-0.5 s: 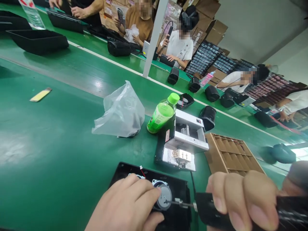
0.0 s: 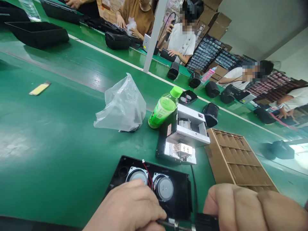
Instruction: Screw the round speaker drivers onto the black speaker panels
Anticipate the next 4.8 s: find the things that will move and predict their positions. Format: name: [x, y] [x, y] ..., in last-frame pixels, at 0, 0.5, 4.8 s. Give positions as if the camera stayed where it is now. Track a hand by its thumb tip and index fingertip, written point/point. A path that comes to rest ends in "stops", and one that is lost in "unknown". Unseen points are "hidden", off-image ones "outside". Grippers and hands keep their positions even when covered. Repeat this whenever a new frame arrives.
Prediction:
black electric screwdriver: hidden [224, 216] [271, 179]
black speaker panel with two round drivers: [152, 189] [158, 191] hidden

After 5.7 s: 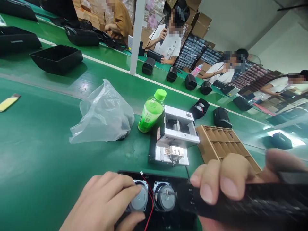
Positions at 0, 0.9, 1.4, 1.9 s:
black electric screwdriver: [245, 203] [203, 166] [194, 164] [193, 160]
left hand: [139, 204]/[141, 188] [140, 195]/[141, 192] [137, 203]/[141, 193] [138, 202]/[140, 193]
right hand: [287, 181]/[275, 158] [215, 156]/[194, 142] [224, 156]/[188, 143] [243, 169]/[182, 145]

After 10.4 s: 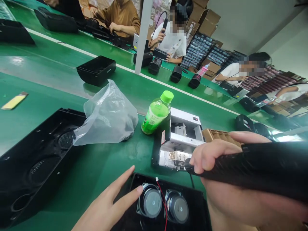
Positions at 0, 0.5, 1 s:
black electric screwdriver: [253, 168] [262, 166] [203, 196]
black speaker panel with two round drivers: hidden [161, 210] [154, 210]

